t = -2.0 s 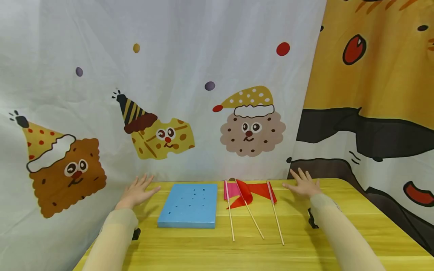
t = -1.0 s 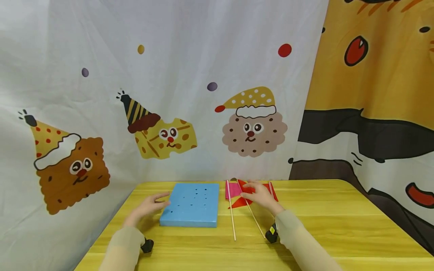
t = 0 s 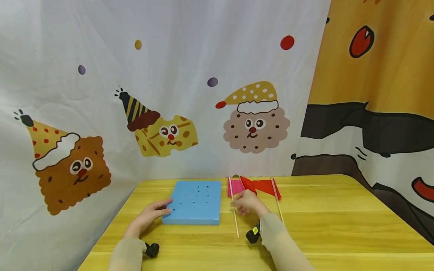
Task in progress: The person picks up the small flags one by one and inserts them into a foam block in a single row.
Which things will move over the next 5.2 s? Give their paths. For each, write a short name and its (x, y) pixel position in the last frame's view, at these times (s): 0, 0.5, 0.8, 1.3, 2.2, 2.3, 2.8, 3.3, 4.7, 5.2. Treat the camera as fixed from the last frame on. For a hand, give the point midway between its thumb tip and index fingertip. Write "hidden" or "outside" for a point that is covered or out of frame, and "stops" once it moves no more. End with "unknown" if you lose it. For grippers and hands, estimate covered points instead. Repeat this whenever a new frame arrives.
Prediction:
pink flag on a stick: (233, 199) (232, 198) (232, 198) (234, 197) (236, 178) (235, 175) (229, 159) (219, 143) (198, 148) (195, 149)
right hand: (234, 206) (235, 211) (235, 212) (236, 208) (237, 189) (237, 187) (230, 176) (214, 165) (193, 166) (191, 168)

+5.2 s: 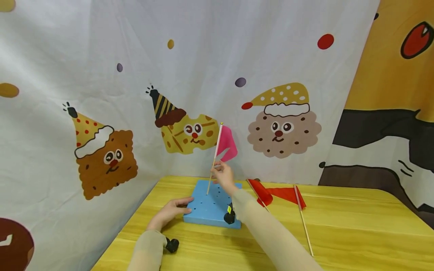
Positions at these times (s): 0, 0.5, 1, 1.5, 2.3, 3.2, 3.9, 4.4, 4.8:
pink flag on a stick: (218, 149) (213, 150) (206, 154) stops
right hand: (213, 167) (210, 170) (206, 173) (210, 174) (267, 195) (272, 217) (269, 210) (267, 207) (264, 207)

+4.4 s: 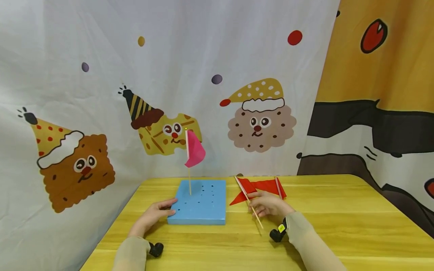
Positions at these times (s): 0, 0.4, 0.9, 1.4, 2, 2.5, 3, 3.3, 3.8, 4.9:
red flag on a stick: (247, 196) (245, 195) (243, 179) (245, 160) (234, 147) (215, 145) (205, 145) (201, 146) (200, 149) (200, 151)
right hand: (250, 201) (247, 202) (246, 188) (246, 171) (230, 165) (213, 165) (203, 164) (201, 166) (201, 166) (201, 171)

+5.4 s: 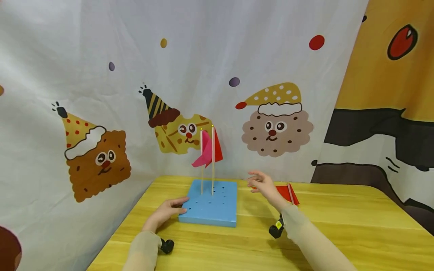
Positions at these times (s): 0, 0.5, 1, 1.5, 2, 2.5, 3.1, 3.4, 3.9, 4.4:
red flag on a stick: (292, 201) (292, 201) (302, 205) (300, 206) (297, 205) (294, 202) (293, 195) (291, 189) (291, 169) (287, 148)
right hand: (249, 176) (291, 190) (299, 210) (297, 216) (294, 212) (292, 207) (291, 198) (290, 193) (290, 179) (282, 160)

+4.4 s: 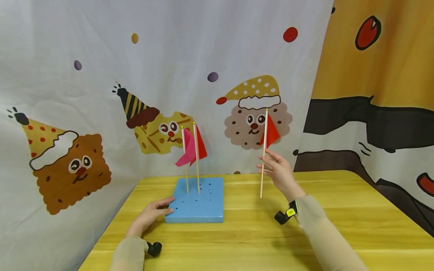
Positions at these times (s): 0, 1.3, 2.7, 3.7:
red flag on a stick: (265, 142) (215, 141) (209, 147) (211, 148)
right hand: (264, 153) (214, 155) (209, 161) (212, 164)

